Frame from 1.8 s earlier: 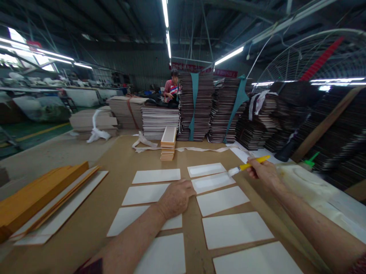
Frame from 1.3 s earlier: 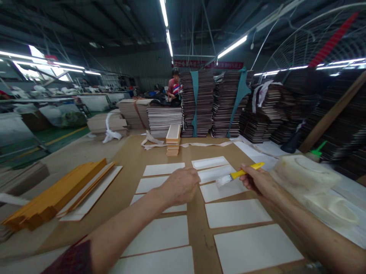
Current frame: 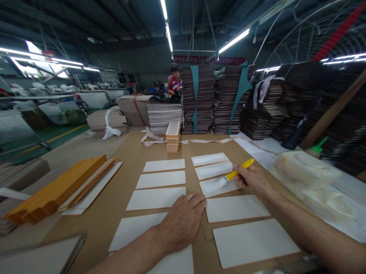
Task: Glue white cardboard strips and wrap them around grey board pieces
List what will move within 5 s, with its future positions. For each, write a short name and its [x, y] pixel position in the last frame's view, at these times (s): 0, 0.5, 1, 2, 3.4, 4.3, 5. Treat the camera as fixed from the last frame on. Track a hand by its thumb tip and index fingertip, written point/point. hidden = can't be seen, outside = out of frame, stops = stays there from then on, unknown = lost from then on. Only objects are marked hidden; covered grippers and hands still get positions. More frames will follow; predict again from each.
yellow-handled glue brush: [233, 174] [254, 169] [264, 167] [239, 200] [299, 197] [266, 238] [301, 233]
left hand: [198, 215]/[208, 207] [199, 214]/[208, 204] [198, 214]/[208, 205] [205, 255]/[214, 230] [202, 247]/[214, 230] outside/[230, 273] outside
right hand: [233, 165]/[235, 172] [252, 161]/[255, 170] [263, 160]/[265, 167] [237, 191]/[241, 197] [293, 189]/[296, 193] [266, 224]/[267, 233] [296, 220]/[297, 226]

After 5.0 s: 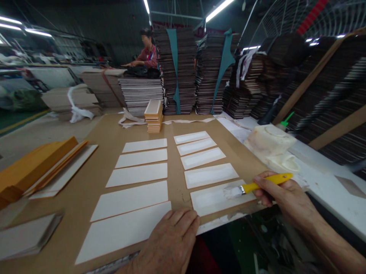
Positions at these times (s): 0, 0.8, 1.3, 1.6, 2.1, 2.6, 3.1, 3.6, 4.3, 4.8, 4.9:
yellow-handled glue brush: [256, 186] [285, 182] [202, 146] [164, 129] [143, 136] [143, 139] [153, 137] [169, 135] [161, 134] [154, 133] [148, 139]
left hand: [193, 243]/[200, 224] [191, 238]/[200, 225] [126, 169]/[137, 166] [117, 167]/[129, 160] [121, 168]/[129, 162] [122, 168]/[129, 164] [120, 169]/[129, 164] [121, 169]/[130, 164] [121, 167]/[129, 162] [109, 173]/[121, 167] [106, 178]/[120, 172]
right hand: [253, 176]/[255, 182] [280, 174]/[282, 180] unknown

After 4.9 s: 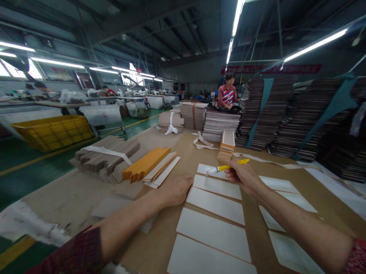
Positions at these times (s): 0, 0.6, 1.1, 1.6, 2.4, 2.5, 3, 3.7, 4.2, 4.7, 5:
yellow-handled glue brush: [228, 167] [215, 175] [233, 179] [252, 183] [238, 185] [225, 188] [214, 191] [234, 197] [259, 204] [273, 203] [257, 202]
left hand: [187, 188]/[195, 187] [186, 193]/[195, 193] [187, 192]/[196, 193] [186, 192]/[197, 192] [178, 205]/[190, 205] [176, 210]/[190, 209] [177, 214]/[190, 213] [177, 213]/[188, 215] [178, 211]/[190, 214] [179, 212]/[189, 216] [176, 212]/[189, 209]
right hand: [226, 160]/[225, 164] [212, 168]/[212, 173] [230, 172]/[231, 177] [249, 175]/[250, 182] [237, 180]/[235, 181] [224, 182]/[223, 183] [212, 186]/[212, 189] [233, 193]/[232, 194] [257, 197]/[257, 199] [264, 196]/[267, 199] [259, 195]/[251, 197]

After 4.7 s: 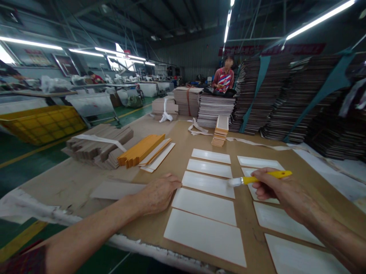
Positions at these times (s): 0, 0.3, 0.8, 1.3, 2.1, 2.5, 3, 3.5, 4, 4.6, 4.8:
yellow-handled glue brush: [257, 178] [242, 177] [211, 186] [215, 184] [201, 198] [207, 198] [237, 204] [262, 212] [205, 194] [227, 202] [249, 211]
left hand: [173, 192]/[183, 194] [170, 192]/[183, 188] [162, 217]/[175, 215] [162, 220]/[175, 215] [162, 220]/[177, 212] [163, 221]/[174, 216] [164, 215]/[173, 219] [167, 214]/[175, 218] [164, 217]/[175, 215] [165, 216]/[175, 216] [166, 215]/[175, 218]
right hand: [250, 172]/[253, 176] [243, 170]/[238, 174] [210, 175]/[209, 183] [222, 176]/[217, 180] [199, 195]/[197, 198] [205, 195]/[202, 199] [235, 200]/[231, 203] [258, 205]/[254, 209] [203, 192]/[200, 193] [225, 199]/[222, 201] [246, 208]/[242, 210]

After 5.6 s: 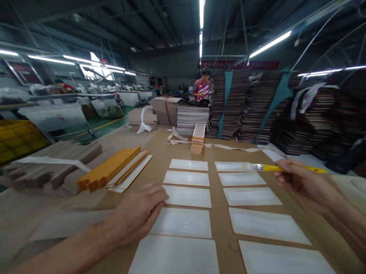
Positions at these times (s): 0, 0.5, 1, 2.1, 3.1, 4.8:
yellow-handled glue brush: [281, 169] [238, 158] [235, 159] [265, 160] [267, 158] [238, 210]
left hand: [161, 202]/[167, 207] [207, 179]/[220, 177] unknown
right hand: [273, 166]/[276, 166] [237, 153]/[237, 156] [232, 154]/[233, 157] [262, 155]/[264, 159] [264, 154]/[266, 156] [233, 214]/[230, 210]

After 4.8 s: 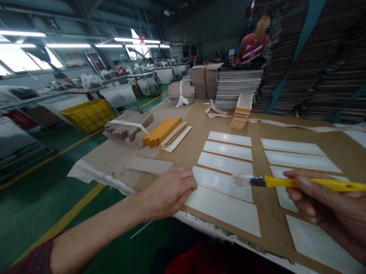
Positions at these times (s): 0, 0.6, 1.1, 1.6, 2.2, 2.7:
yellow-handled glue brush: [295, 183] [227, 201] [219, 206] [240, 212] [299, 236] hidden
left hand: [193, 187]/[195, 194] [178, 209]/[189, 208] [179, 209]/[186, 209] stops
right hand: [289, 184]/[281, 182] [225, 197]/[222, 199] [214, 201]/[213, 210] [233, 209]/[238, 228] [292, 232]/[290, 245] unknown

